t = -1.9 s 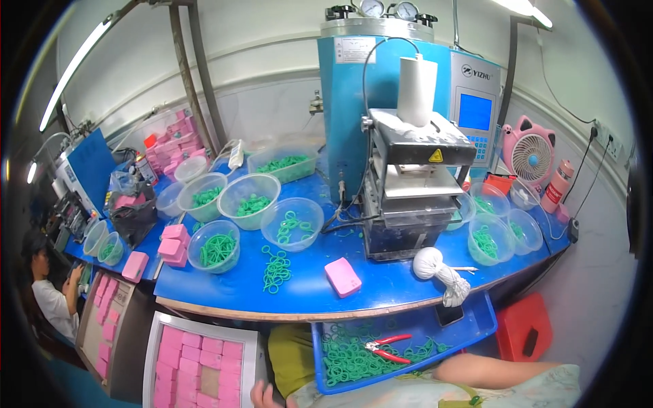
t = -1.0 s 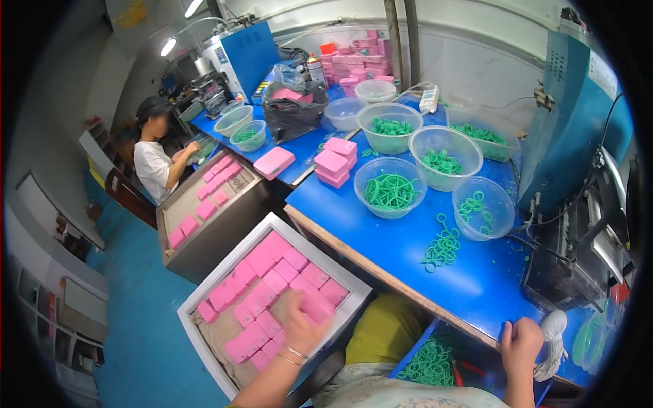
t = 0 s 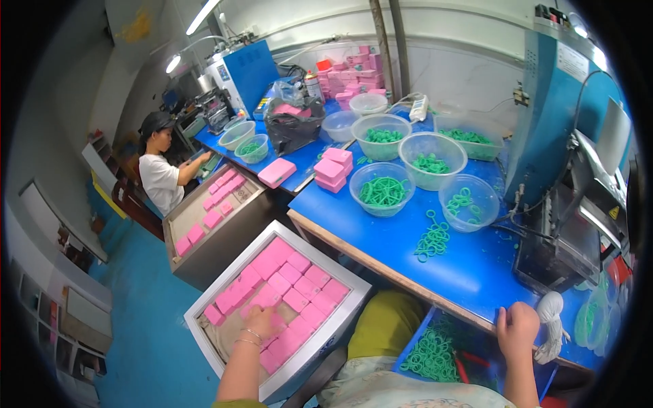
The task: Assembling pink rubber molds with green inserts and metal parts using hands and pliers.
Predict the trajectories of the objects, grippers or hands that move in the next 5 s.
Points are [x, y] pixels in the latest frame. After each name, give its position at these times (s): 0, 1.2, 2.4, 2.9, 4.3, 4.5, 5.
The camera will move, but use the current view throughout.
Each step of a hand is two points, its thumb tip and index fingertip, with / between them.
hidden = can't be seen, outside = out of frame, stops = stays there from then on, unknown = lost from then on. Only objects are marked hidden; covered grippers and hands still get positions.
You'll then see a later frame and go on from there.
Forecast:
pink rubber mold: [267, 324] [483, 331] [485, 330] [466, 320] [497, 332] [502, 333] [499, 327]
yellow and pink mold insert: hidden hidden [508, 331] [502, 313] [510, 311] stops
left hand: [282, 330]/[273, 308] [474, 350]/[494, 317] [478, 335]/[476, 317] [455, 317]/[455, 302] [484, 367]/[506, 319] [477, 392]/[502, 318] [487, 342]/[502, 297]
right hand: [503, 313]/[511, 320] [473, 354]/[482, 337] [516, 322]/[503, 346] [509, 316]/[514, 316] [495, 330]/[504, 334] [503, 327]/[504, 342] [503, 339]/[496, 327]

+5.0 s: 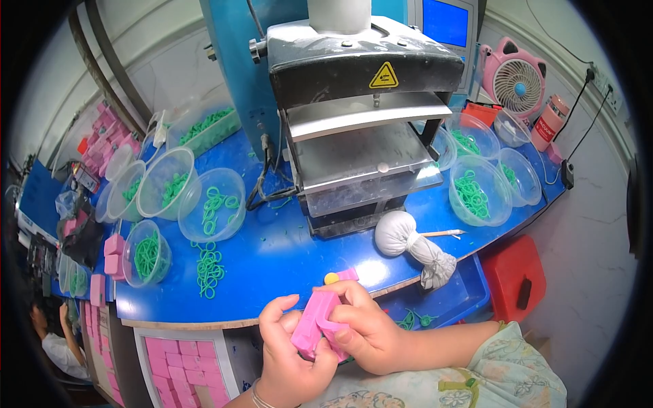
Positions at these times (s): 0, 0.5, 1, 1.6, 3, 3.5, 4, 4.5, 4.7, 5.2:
pink rubber mold: [319, 324] [325, 324] [302, 329] [287, 342] [285, 328] [283, 289] stops
green wax ring: hidden hidden [289, 326] [298, 348] [311, 333] [324, 324] [322, 329] [323, 334] [324, 334] [327, 329]
left hand: [326, 340]/[291, 297] [318, 339]/[290, 305] [273, 343]/[292, 293] [245, 321]/[282, 302] [315, 339]/[267, 297] [331, 327]/[293, 298] [336, 338]/[311, 316] [335, 345]/[309, 327] [324, 338]/[312, 328] [325, 337]/[314, 332]
right hand: [330, 340]/[322, 321] [346, 326]/[349, 308] [347, 314]/[332, 315] [318, 348]/[308, 329] [321, 349]/[311, 327] [334, 300]/[312, 302] [345, 331]/[334, 321] [342, 342]/[342, 330] [341, 346]/[344, 334] [343, 338]/[336, 323]

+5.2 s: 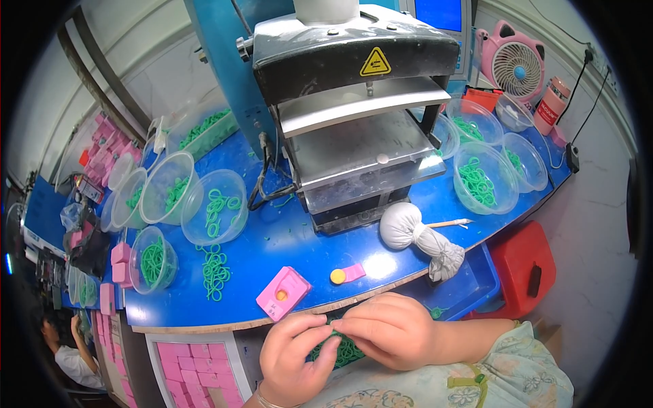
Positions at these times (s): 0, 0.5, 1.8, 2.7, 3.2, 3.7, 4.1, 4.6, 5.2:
pink rubber mold: [284, 294] [284, 294] [284, 294] [279, 293] [305, 322] [340, 355] [296, 334] [321, 349] [332, 349]
yellow and pink mold insert: [347, 274] [347, 274] [347, 274] [347, 274] [347, 274] [347, 274] [347, 274] [343, 276] [333, 342]
white cloth powder pouch: [419, 237] [419, 237] [419, 237] [419, 237] [408, 237] [358, 321] [366, 333] [427, 239] [427, 239]
left hand: [332, 336]/[320, 331] [327, 333]/[322, 329] [340, 344]/[310, 300] [285, 308]/[255, 280] [345, 388]/[342, 370] [303, 293]/[336, 297] [268, 297]/[308, 303] [312, 344]/[311, 315] [316, 345]/[320, 319]
right hand: [350, 337]/[342, 321] [343, 335]/[341, 320] [353, 335]/[350, 321] [534, 182]/[544, 171] [412, 259]/[423, 238] [385, 329]/[381, 300] [388, 335]/[389, 318] [360, 287]/[357, 262] [362, 347]/[352, 337]

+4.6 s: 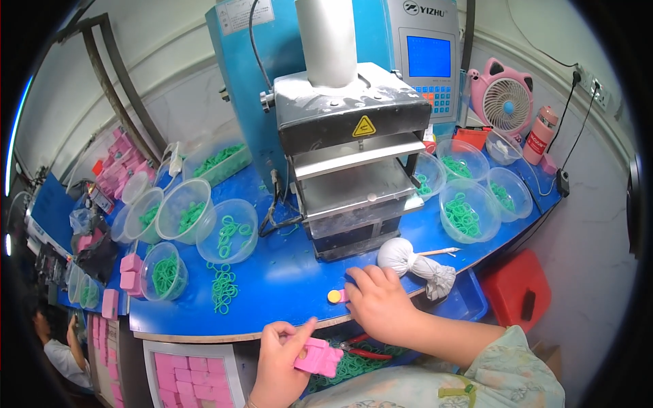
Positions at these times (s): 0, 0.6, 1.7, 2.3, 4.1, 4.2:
pink rubber mold: [317, 357] [327, 355] [324, 343] [324, 341] [338, 347] [338, 342]
yellow and pink mold insert: [339, 296] [328, 348] hidden hidden hidden hidden
left hand: [309, 356]/[309, 329] [312, 357]/[317, 332] [328, 340]/[319, 335] [318, 336]/[313, 323] [334, 363]/[338, 324] [337, 362]/[342, 323]
right hand: [354, 308]/[352, 285] [354, 358]/[345, 347] [332, 319]/[328, 323] [335, 350]/[330, 337] [343, 362]/[325, 335] [345, 359]/[325, 335]

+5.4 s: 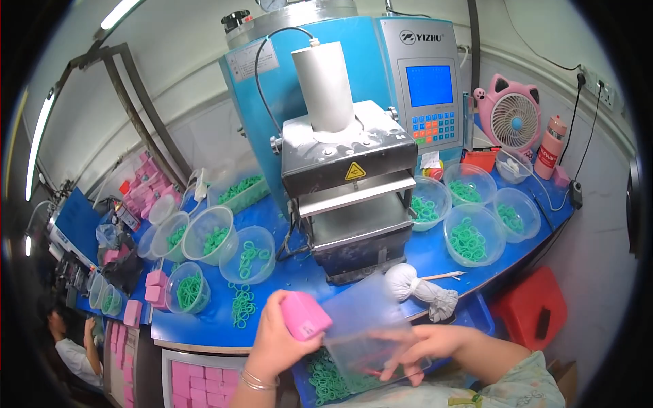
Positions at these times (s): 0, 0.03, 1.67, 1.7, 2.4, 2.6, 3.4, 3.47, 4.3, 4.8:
pink rubber mold: [304, 315] [297, 314] [356, 196] [356, 196] hidden hidden hidden hidden hidden hidden
clear plastic plate: [369, 331] [369, 323] [360, 247] [362, 242] [353, 230] stops
pink rubber mold: hidden hidden [300, 307] [299, 307] [242, 375] outside outside outside hidden hidden
pink rubber mold: hidden hidden hidden hidden outside outside outside outside [324, 355] [324, 369]
left hand: [323, 339]/[293, 298] [313, 334]/[283, 297] [316, 320]/[291, 295] [316, 320]/[292, 295] [256, 387]/[222, 372] outside outside outside [349, 382]/[341, 344] [353, 387]/[340, 357]
right hand: [402, 360]/[371, 336] [406, 356]/[377, 332] [428, 245]/[397, 233] [425, 236]/[401, 228] [441, 206]/[427, 217] [448, 202]/[434, 211] [440, 209]/[427, 217] [442, 211]/[430, 221] [329, 387]/[335, 349] [339, 364]/[350, 361]

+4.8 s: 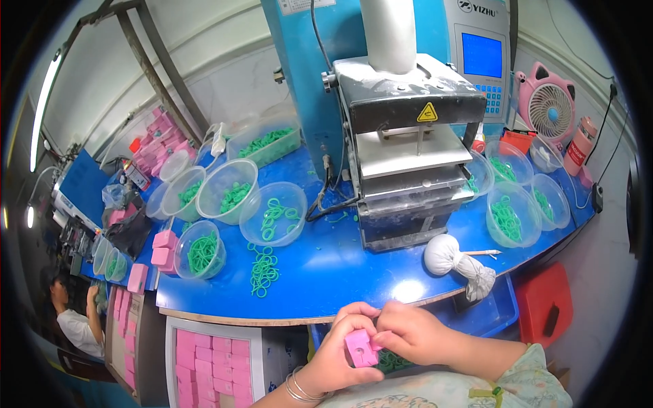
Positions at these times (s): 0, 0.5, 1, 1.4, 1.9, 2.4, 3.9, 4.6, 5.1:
pink rubber mold: [361, 348] [340, 349] [319, 338] [324, 337] [348, 336] [369, 331] [355, 340] [333, 345] [330, 340]
yellow and pink mold insert: hidden [350, 346] [376, 292] stops
left hand: [386, 368]/[375, 333] [328, 353]/[330, 345] [297, 338]/[303, 336] [303, 339]/[312, 336] [355, 371]/[348, 312] [392, 389]/[357, 317] [331, 363]/[346, 312] [294, 317]/[322, 300] [290, 312]/[323, 303]
right hand: [373, 341]/[383, 338] [362, 336]/[380, 361] [386, 283]/[398, 276] [372, 306]/[380, 290] [371, 333]/[357, 316] [361, 333]/[377, 338] [383, 325]/[375, 318] [354, 351]/[347, 334] [352, 348]/[350, 327]

